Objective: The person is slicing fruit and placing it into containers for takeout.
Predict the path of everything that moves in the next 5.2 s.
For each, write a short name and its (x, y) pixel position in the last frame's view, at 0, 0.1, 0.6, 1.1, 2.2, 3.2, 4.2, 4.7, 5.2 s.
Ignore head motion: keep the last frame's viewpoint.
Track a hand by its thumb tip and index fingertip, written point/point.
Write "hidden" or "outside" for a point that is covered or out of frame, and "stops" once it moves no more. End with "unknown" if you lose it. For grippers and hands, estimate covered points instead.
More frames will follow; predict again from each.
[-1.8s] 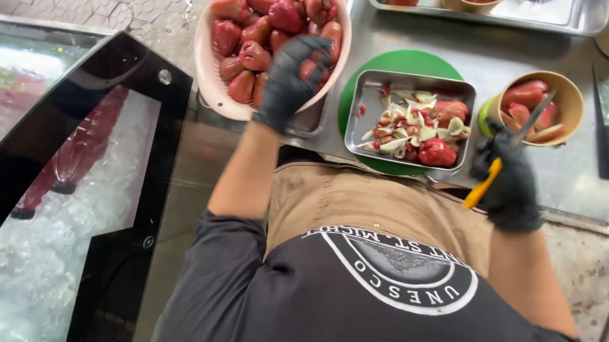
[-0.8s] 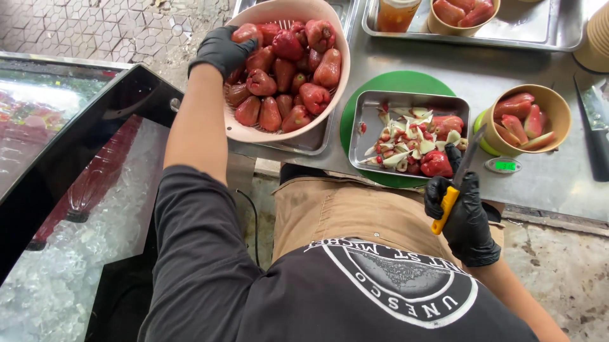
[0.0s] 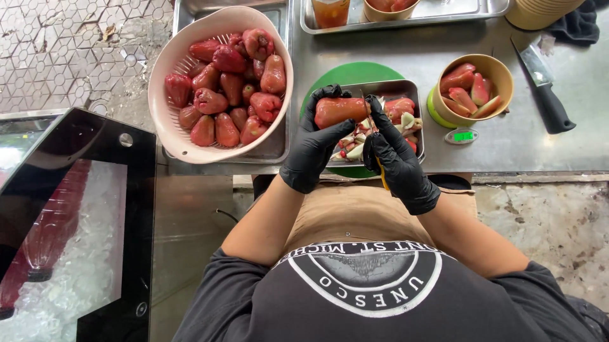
yellow-handled paring knife: (376, 143) (377, 140) (379, 116) (378, 159) (365, 154) (352, 161) (371, 166) (355, 137) (370, 146)
elongated red rose apple: (341, 111) (347, 114) (340, 120) (337, 144) (339, 143) (297, 125) (344, 120) (336, 131) (350, 132)
left hand: (348, 125)/(333, 92) (354, 130)/(340, 96) (344, 140)/(328, 95) (354, 158)/(352, 113) (371, 158)/(345, 107) (257, 106)/(306, 95) (335, 117)/(341, 103) (359, 137)/(348, 106) (338, 138)/(345, 108)
right hand: (373, 141)/(372, 106) (377, 139)/(373, 107) (385, 138)/(381, 111) (384, 159)/(369, 127) (365, 165)/(368, 131) (353, 151)/(340, 129) (365, 137)/(374, 103) (357, 149)/(367, 116) (378, 135)/(367, 155)

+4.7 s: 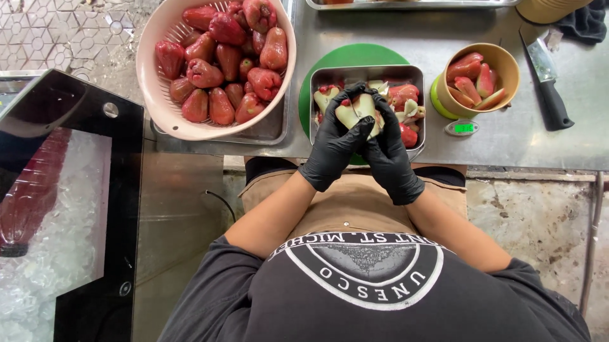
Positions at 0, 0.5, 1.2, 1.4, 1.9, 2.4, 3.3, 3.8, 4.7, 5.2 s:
yellow-handled paring knife: (363, 123) (377, 134) (376, 136) (370, 144) (362, 134) (352, 119) (388, 121) (521, 56) (354, 130) (358, 113)
elongated red rose apple: (359, 114) (372, 116) (362, 111) (356, 108) (346, 105) (347, 122) (374, 129) (501, 67) (525, 243) (525, 243)
rose apple wedge: hidden (337, 135) (342, 125) hidden hidden hidden (352, 135) (336, 131) (340, 124) (348, 126)
left hand: (368, 124)/(358, 89) (345, 123)/(354, 92) (358, 123)/(358, 95) (344, 112)/(351, 93) (331, 102)/(350, 89) (337, 113)/(351, 108) (369, 139)/(371, 109) (336, 110)/(348, 101) (331, 104)/(347, 84) (338, 108)/(349, 96)
right hand: (364, 136)/(377, 101) (387, 123)/(373, 143) (385, 117)/(375, 125) (378, 121)/(353, 127) (369, 145)/(368, 107) (362, 131)/(365, 97) (374, 129)/(373, 102) (499, 66)/(513, 66) (360, 141)/(361, 103) (363, 126)/(359, 105)

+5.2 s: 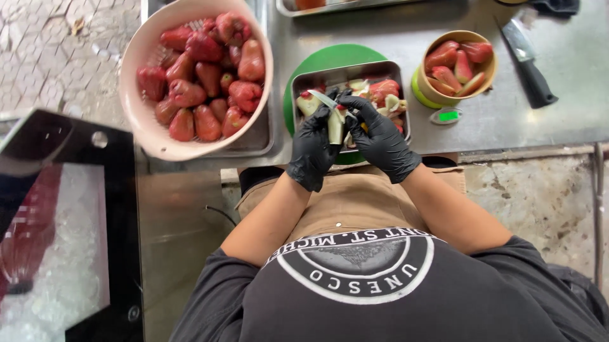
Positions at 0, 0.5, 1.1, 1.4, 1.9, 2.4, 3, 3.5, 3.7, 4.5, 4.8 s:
yellow-handled paring knife: (343, 110) (391, 123) (426, 197) (424, 232) (431, 241) (453, 248) (463, 212) (534, 101) (519, 63) (515, 45) (500, 48)
rose apple wedge: (336, 124) (361, 121) (427, 223) (436, 249) (445, 258) (462, 259) (467, 218) (514, 94) (496, 68) (495, 60) (495, 55)
left hand: (324, 109)/(333, 95) (344, 106)/(356, 99) (402, 215)/(445, 183) (414, 244)/(469, 244) (417, 251)/(475, 253) (429, 248)/(482, 244) (433, 213)/(464, 194) (430, 149)/(439, 106) (421, 140)/(425, 97) (421, 126)/(425, 93) (423, 129)/(429, 94)
right hand: (350, 122)/(342, 103) (383, 147)/(375, 126) (406, 202)/(427, 190) (412, 228)/(429, 217) (419, 235)/(436, 227) (437, 239)/(459, 227) (443, 214)/(459, 200) (511, 100)/(520, 93) (497, 70)/(506, 65) (498, 59)/(512, 54) (486, 65)/(505, 50)

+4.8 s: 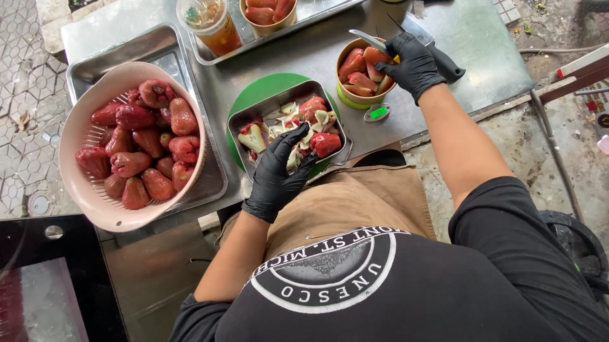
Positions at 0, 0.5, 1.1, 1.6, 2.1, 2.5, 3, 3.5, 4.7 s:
yellow-handled paring knife: (385, 49) (366, 51) (329, 146) (298, 158) (294, 135) (304, 152) (299, 140) (286, 143) (283, 106)
rose apple half: (251, 138) (251, 138) (251, 124) (256, 113) (270, 116) (267, 129) (269, 142) (262, 149) (244, 155)
rose apple wedge: (377, 61) (369, 60) (356, 60) stops
left hand: (314, 161)/(305, 127) (244, 144)/(232, 125) (259, 133)/(248, 110) (243, 100)/(252, 89) (252, 104)/(266, 91) (257, 111)/(266, 99) (281, 121)/(276, 101) (246, 114)/(261, 95) (237, 119)/(255, 110)
right hand: (379, 67)/(390, 50) (366, 66)/(363, 61) (328, 137)/(313, 119) (297, 158)/(280, 130) (294, 142)/(290, 108) (293, 133)/(291, 105) (304, 124)/(303, 144) (293, 151)/(276, 121) (302, 122)/(280, 107)

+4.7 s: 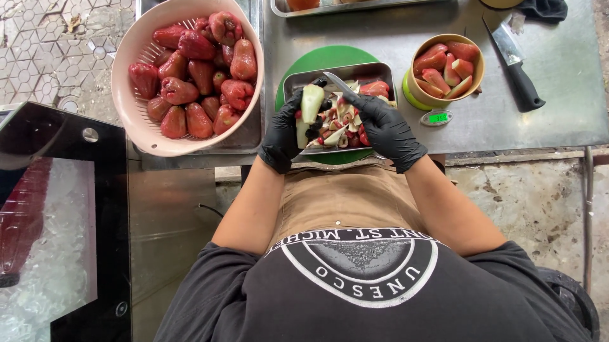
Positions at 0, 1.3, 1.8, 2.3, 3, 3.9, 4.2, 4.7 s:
yellow-handled paring knife: (350, 93) (460, 67) (505, 72) (378, 124) (330, 103) (361, 88) (389, 115) (453, 40)
rose apple half: (302, 131) (338, 110) (334, 110) (334, 109) (322, 115) (342, 120) (363, 106) (439, 57)
left hand: (299, 92)/(318, 89) (312, 102)/(332, 98) (303, 98)/(330, 95) (306, 100)/(329, 89) (306, 109)/(321, 99) (341, 112)/(340, 89) (360, 138)/(353, 89) (359, 138)/(350, 93)
right hand: (364, 115)/(347, 93) (445, 76)/(460, 79) (517, 68)/(496, 65) (382, 132)/(384, 93) (336, 118)/(332, 91) (355, 111)/(352, 97) (371, 110)/(363, 99) (446, 56)/(445, 56)

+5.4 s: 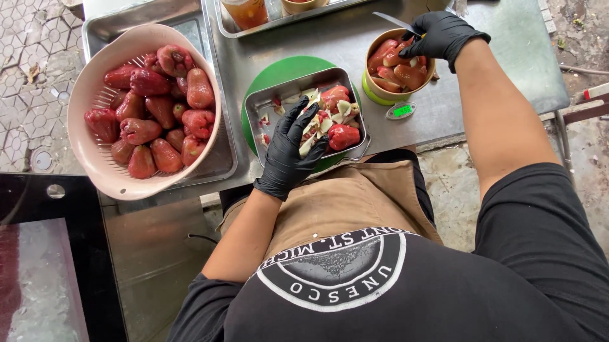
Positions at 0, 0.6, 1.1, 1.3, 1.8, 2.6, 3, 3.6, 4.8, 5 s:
yellow-handled paring knife: (411, 29) (412, 48) (410, 84) (373, 116) (365, 117) (369, 113) (343, 120) (296, 124) (311, 110) (319, 92)
dark red rose apple: (150, 82) (150, 82) (150, 82) (150, 82) (150, 82) (146, 66) (138, 56) (256, 120) (267, 126) (257, 129)
left hand: (325, 142)/(315, 107) (321, 141)/(313, 107) (211, 114)/(205, 95) (137, 108)/(116, 87) (204, 145)/(192, 123) (158, 71)/(137, 55) (163, 70)/(128, 44) (276, 135)/(247, 94) (281, 137)/(262, 100) (289, 140)/(254, 104)
right hand: (402, 59)/(412, 40) (400, 72)/(409, 59) (390, 93)/(390, 72) (361, 129)/(353, 106) (355, 132)/(348, 104) (353, 133)/(359, 109) (350, 132)/(339, 108) (304, 142)/(294, 98) (310, 119)/(299, 100) (335, 107)/(324, 84)

